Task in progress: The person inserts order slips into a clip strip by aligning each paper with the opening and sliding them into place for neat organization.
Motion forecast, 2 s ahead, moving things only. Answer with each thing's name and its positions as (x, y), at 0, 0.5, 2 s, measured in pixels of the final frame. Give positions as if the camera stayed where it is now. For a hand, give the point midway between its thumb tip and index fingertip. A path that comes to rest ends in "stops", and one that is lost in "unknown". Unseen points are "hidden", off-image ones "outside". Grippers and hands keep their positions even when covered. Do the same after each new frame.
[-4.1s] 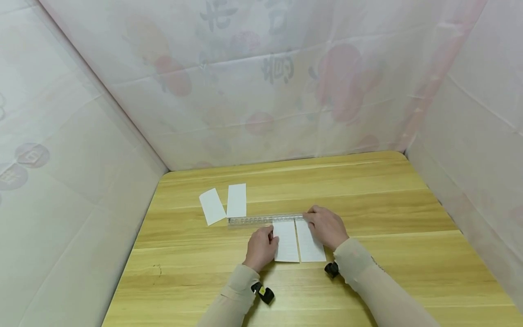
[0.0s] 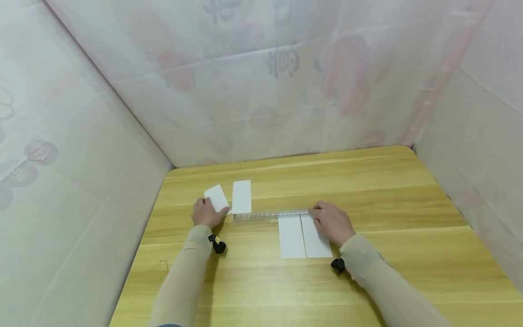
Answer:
white paper order slip: (217, 199) (214, 201) (223, 223)
left hand: (225, 204) (221, 206) (222, 229)

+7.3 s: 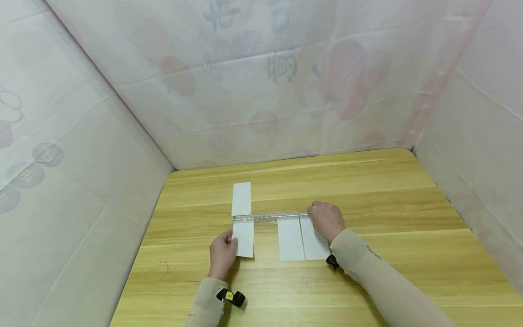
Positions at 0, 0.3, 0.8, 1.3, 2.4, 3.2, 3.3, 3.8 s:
white paper order slip: (244, 238) (244, 238) (244, 237) (246, 237) (250, 237) (253, 237) stops
left hand: (240, 236) (241, 236) (242, 237) (245, 236) (249, 235) (250, 235) (250, 235) (254, 236)

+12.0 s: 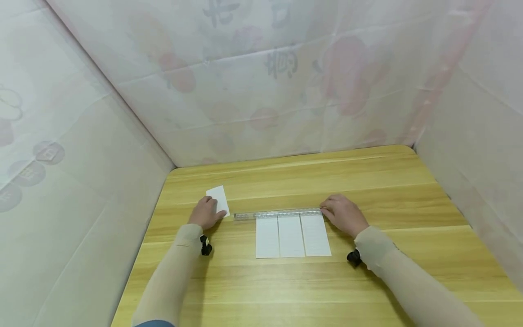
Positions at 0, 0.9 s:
right hand: (329, 211) (316, 212)

